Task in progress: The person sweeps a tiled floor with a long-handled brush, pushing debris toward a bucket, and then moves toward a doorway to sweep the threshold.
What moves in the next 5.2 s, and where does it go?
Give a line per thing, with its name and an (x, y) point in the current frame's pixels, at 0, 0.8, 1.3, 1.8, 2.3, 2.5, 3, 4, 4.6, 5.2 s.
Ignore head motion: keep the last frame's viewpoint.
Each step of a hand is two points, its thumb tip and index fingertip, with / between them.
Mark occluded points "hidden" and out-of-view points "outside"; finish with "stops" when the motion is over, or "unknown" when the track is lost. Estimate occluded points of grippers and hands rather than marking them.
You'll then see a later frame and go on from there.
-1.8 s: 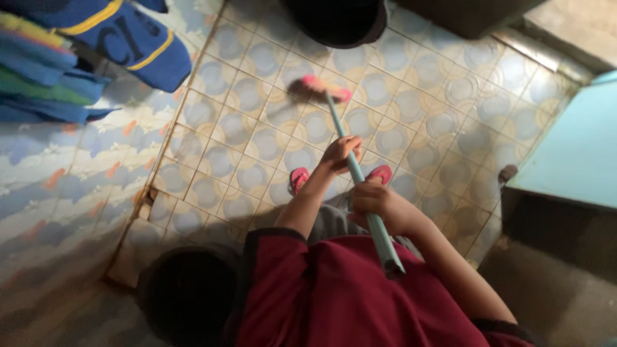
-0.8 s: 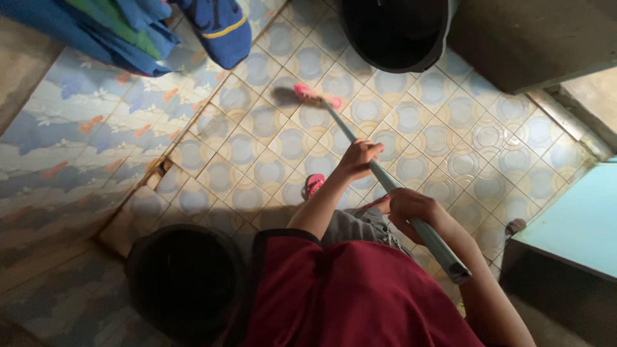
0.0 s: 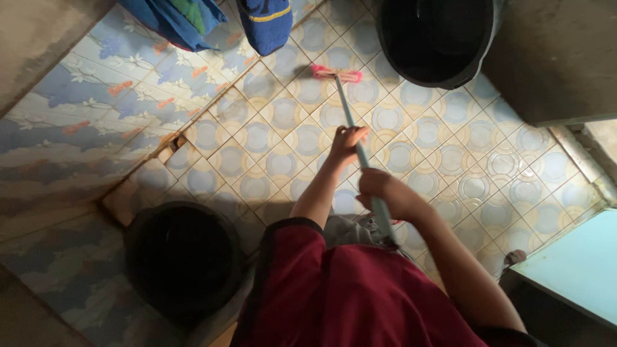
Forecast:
long-handled pink floor brush: (350, 120) (319, 136) (370, 130) (298, 148) (274, 153) (294, 138) (286, 142) (372, 65) (379, 53) (307, 106)
left hand: (363, 143)/(366, 138) (339, 147)/(340, 146) (382, 149)/(383, 146) (330, 156)/(329, 158) (302, 158)/(303, 157) (321, 146)/(320, 143) (316, 149)/(317, 146) (391, 89)/(390, 87) (393, 75)/(393, 73) (337, 118)/(336, 116)
right hand: (358, 202)/(367, 198) (360, 211)/(373, 208) (381, 221)/(392, 217) (358, 230)/(369, 228) (329, 231)/(338, 223) (329, 220)/(341, 217) (338, 224)/(350, 222) (407, 138)/(419, 135) (417, 123)/(431, 120) (354, 177)/(357, 173)

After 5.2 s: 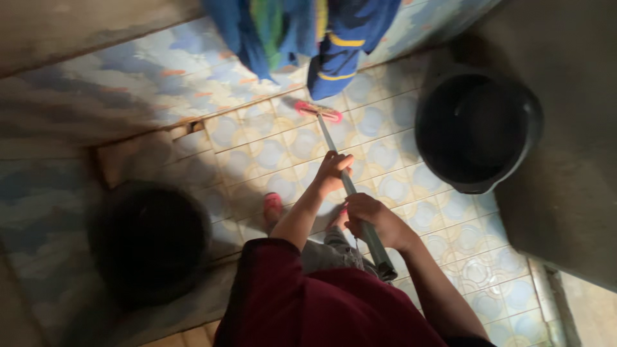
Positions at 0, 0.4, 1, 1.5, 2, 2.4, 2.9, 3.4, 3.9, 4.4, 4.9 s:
long-handled pink floor brush: (332, 147) (268, 151) (213, 158) (214, 169) (199, 175) (193, 182) (184, 181) (221, 167) (187, 171) (196, 171) (185, 182)
left hand: (349, 168)/(349, 166) (299, 168)/(298, 167) (256, 171)/(255, 169) (252, 182)/(249, 181) (238, 183)/(236, 178) (236, 189)/(234, 181) (227, 186)/(225, 181) (263, 176)/(263, 168) (232, 173)/(231, 168) (233, 176)/(230, 169) (222, 187)/(220, 181)
right hand: (347, 226)/(353, 224) (294, 235)/(305, 234) (243, 239)/(251, 236) (235, 253)/(238, 247) (217, 240)/(221, 244) (223, 255)/(227, 248) (210, 255)/(215, 250) (243, 255)/(249, 248) (237, 239)/(237, 237) (230, 241)/(233, 240) (211, 247)/(215, 249)

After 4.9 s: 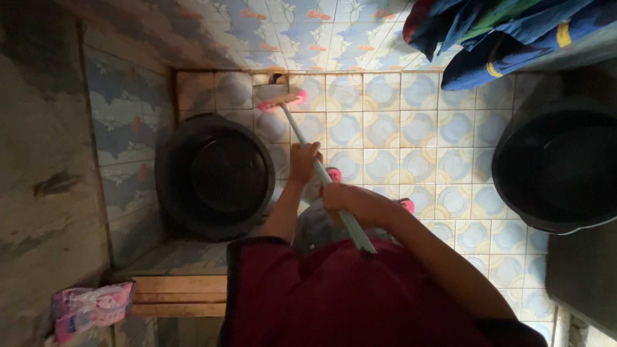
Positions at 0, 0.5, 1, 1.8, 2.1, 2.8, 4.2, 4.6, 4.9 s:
long-handled pink floor brush: (302, 138) (300, 139) (307, 135) (344, 134) (395, 149) (453, 167) (443, 141) (375, 128) (386, 133)
left hand: (319, 151)/(319, 145) (320, 155)/(321, 146) (328, 150)/(330, 143) (353, 153)/(358, 148) (392, 174)/(400, 169) (431, 187)/(439, 185) (428, 158)/(433, 159) (372, 148)/(375, 148) (374, 157)/(382, 154)
right hand: (332, 211)/(335, 214) (335, 211)/(340, 218) (343, 221)/(349, 219) (356, 234)/(366, 229) (389, 246)/(397, 241) (429, 241)/(440, 246) (440, 228)/(452, 227) (406, 220)/(415, 222) (388, 216)/(396, 218)

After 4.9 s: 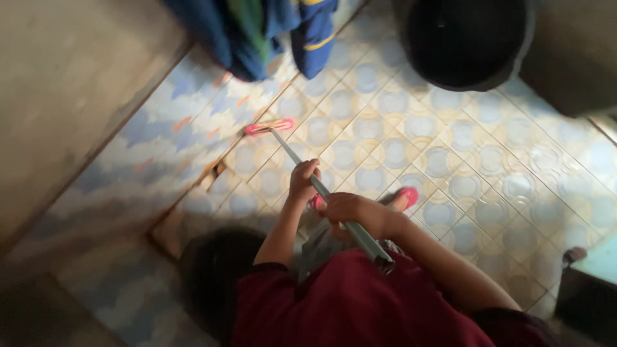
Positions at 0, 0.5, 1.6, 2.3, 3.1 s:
long-handled pink floor brush: (296, 159) (377, 161) (606, 233) outside outside
left hand: (316, 172)/(318, 166) (377, 181)/(383, 175) (556, 239)/(559, 237) outside outside
right hand: (335, 230)/(340, 228) (372, 238)/(383, 238) (590, 305)/(610, 318) outside outside

